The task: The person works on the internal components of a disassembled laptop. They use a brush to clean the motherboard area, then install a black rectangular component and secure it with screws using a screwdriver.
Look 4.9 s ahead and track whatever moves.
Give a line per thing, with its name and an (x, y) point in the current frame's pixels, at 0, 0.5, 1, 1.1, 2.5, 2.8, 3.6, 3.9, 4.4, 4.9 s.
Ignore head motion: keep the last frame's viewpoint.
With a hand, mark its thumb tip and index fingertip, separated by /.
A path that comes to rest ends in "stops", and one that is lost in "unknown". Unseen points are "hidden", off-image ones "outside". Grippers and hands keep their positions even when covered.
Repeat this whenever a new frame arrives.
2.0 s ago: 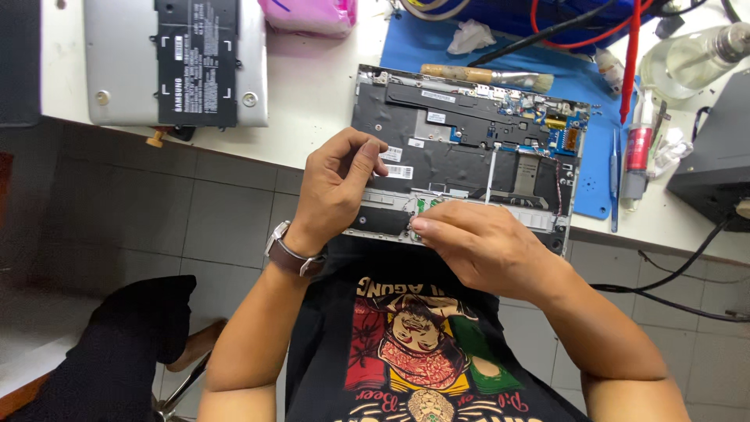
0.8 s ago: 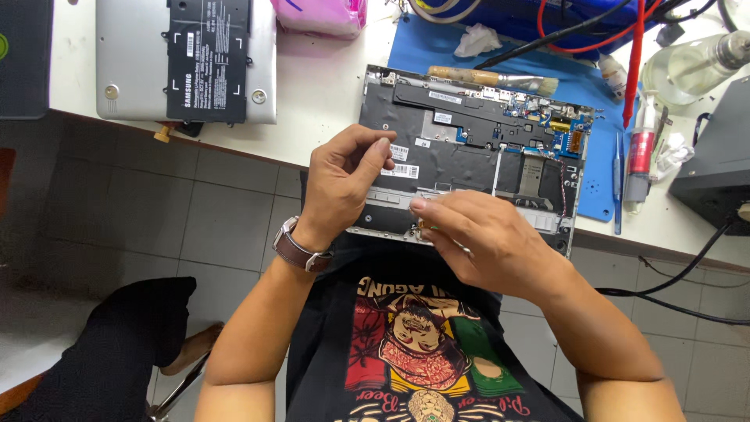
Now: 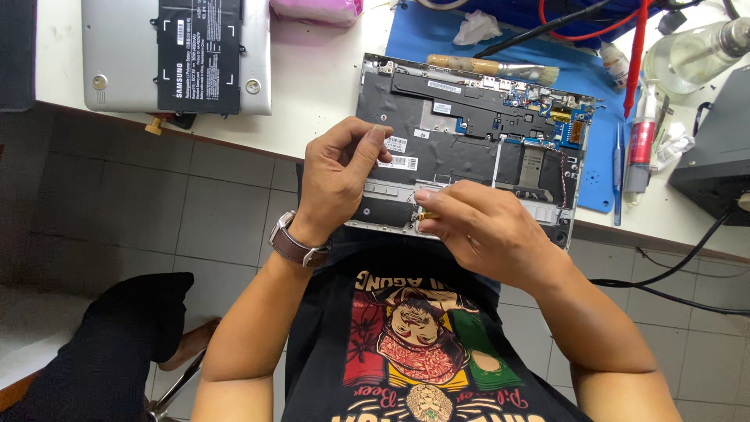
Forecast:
gold precision screwdriver: (427, 215) (424, 216) (422, 218) (422, 218) hidden (423, 216) (463, 165) (429, 165) stops
left hand: (378, 129)/(391, 131) (380, 132)/(395, 131) (350, 152)/(366, 142) (368, 165)/(378, 149) (355, 171)/(366, 187) (343, 166)/(354, 184) (360, 167)/(367, 171) (351, 167)/(361, 170) (346, 163)/(356, 168) (343, 164)/(355, 171)
right hand: (426, 223)/(418, 197) (420, 224)/(411, 203) (419, 228)/(410, 214) (420, 225)/(412, 205) (421, 221)/(405, 203) (424, 219)/(411, 199) (434, 179)/(487, 123) (406, 175)/(463, 128) (400, 178)/(468, 130) (405, 178)/(475, 129)

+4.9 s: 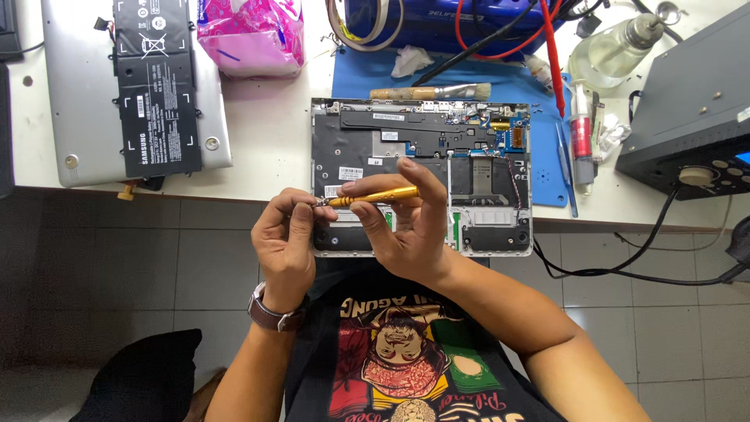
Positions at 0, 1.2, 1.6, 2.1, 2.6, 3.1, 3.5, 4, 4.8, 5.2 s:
gold precision screwdriver: (373, 197) (381, 181) (348, 202) (329, 204) (304, 220) hidden hidden hidden hidden hidden
left hand: (302, 204)/(315, 208) (305, 204)/(320, 200) (258, 210)/(292, 182) (259, 208)/(298, 181) (285, 207)/(302, 184) (330, 223)/(317, 208) (324, 220)/(321, 204) (324, 218)/(323, 208) (301, 226)/(303, 192) (298, 221)/(297, 189)
right hand: (355, 210)/(405, 158) (361, 192)/(417, 135) (339, 214)/(337, 167) (324, 213)/(310, 173) (310, 220)/(276, 199) (296, 225)/(278, 201) (295, 222)/(260, 199) (294, 222)/(267, 197) (291, 228)/(270, 209) (314, 224)/(289, 214)

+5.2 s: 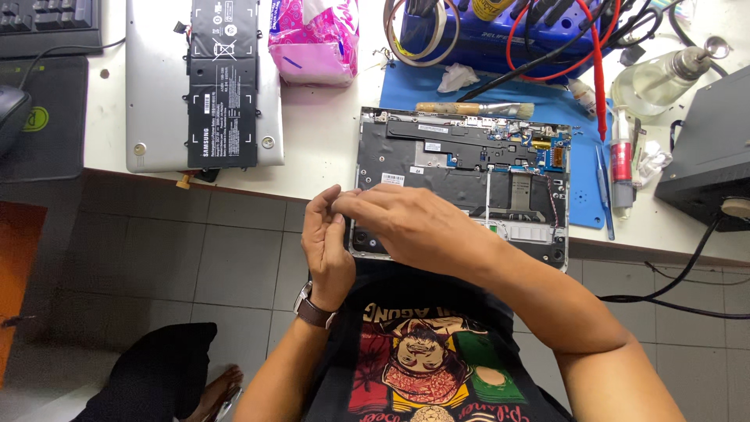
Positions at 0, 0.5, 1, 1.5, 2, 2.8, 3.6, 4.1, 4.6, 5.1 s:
left hand: (339, 220)/(341, 189) (335, 214)/(335, 190) (335, 212)/(336, 188) (325, 214)/(333, 187) (320, 215)/(331, 186) (303, 229)/(330, 185) (320, 220)/(335, 186) (362, 234)/(360, 223) (362, 233)/(354, 230) (363, 225)/(352, 236)
right hand: (360, 222)/(339, 210) (365, 212)/(352, 196) (366, 213)/(352, 193) (364, 212)/(354, 198) (365, 213)/(355, 200) (358, 225)/(349, 215) (379, 224)/(367, 223) (355, 224)/(340, 212) (365, 220)/(349, 217) (350, 221)/(347, 214)

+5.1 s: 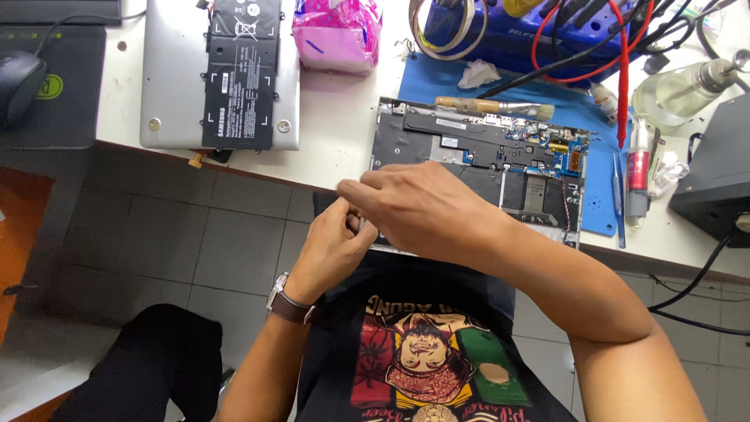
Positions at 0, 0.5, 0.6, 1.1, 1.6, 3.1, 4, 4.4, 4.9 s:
gold precision screwdriver: hidden hidden hidden hidden hidden (422, 165) (455, 178) (463, 178) (664, 180)
left hand: (376, 217)/(363, 227) (376, 224)/(359, 231) (375, 224)/(359, 229) (375, 225)/(358, 231) (376, 223)/(362, 233) (368, 209)/(369, 193) (401, 184)/(410, 182) (423, 196)/(432, 184) (549, 251)/(580, 209)
right hand: (365, 211)/(364, 204) (364, 211)/(361, 203) (366, 218)/(353, 207) (357, 210)/(355, 203) (384, 218)/(365, 200) (429, 149)/(424, 144) (473, 168)/(464, 156) (475, 172)/(465, 160) (672, 179)/(679, 171)

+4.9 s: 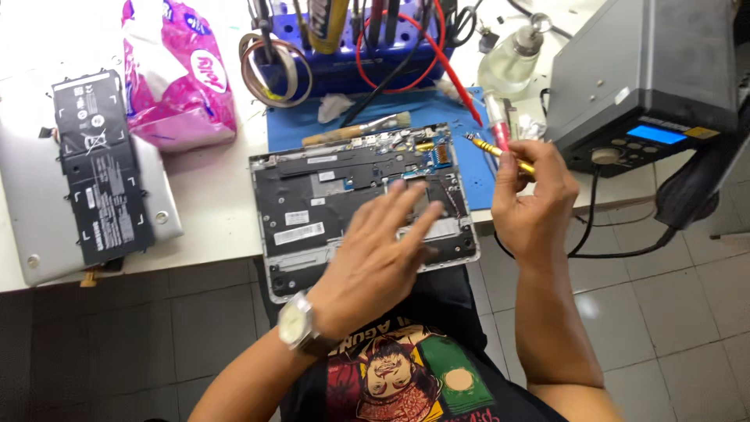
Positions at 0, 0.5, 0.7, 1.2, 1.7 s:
gold precision screwdriver: (502, 155) (488, 143) (489, 141) (467, 176) (418, 186)
left hand: (430, 251)/(439, 206) (450, 248)/(458, 198) (443, 242)/(448, 191) (383, 172)/(391, 151) (340, 177)/(353, 174)
right hand: (506, 152)/(509, 143) (488, 142)/(488, 139) (494, 139)/(491, 133) (483, 171)/(484, 157) (432, 183)/(432, 165)

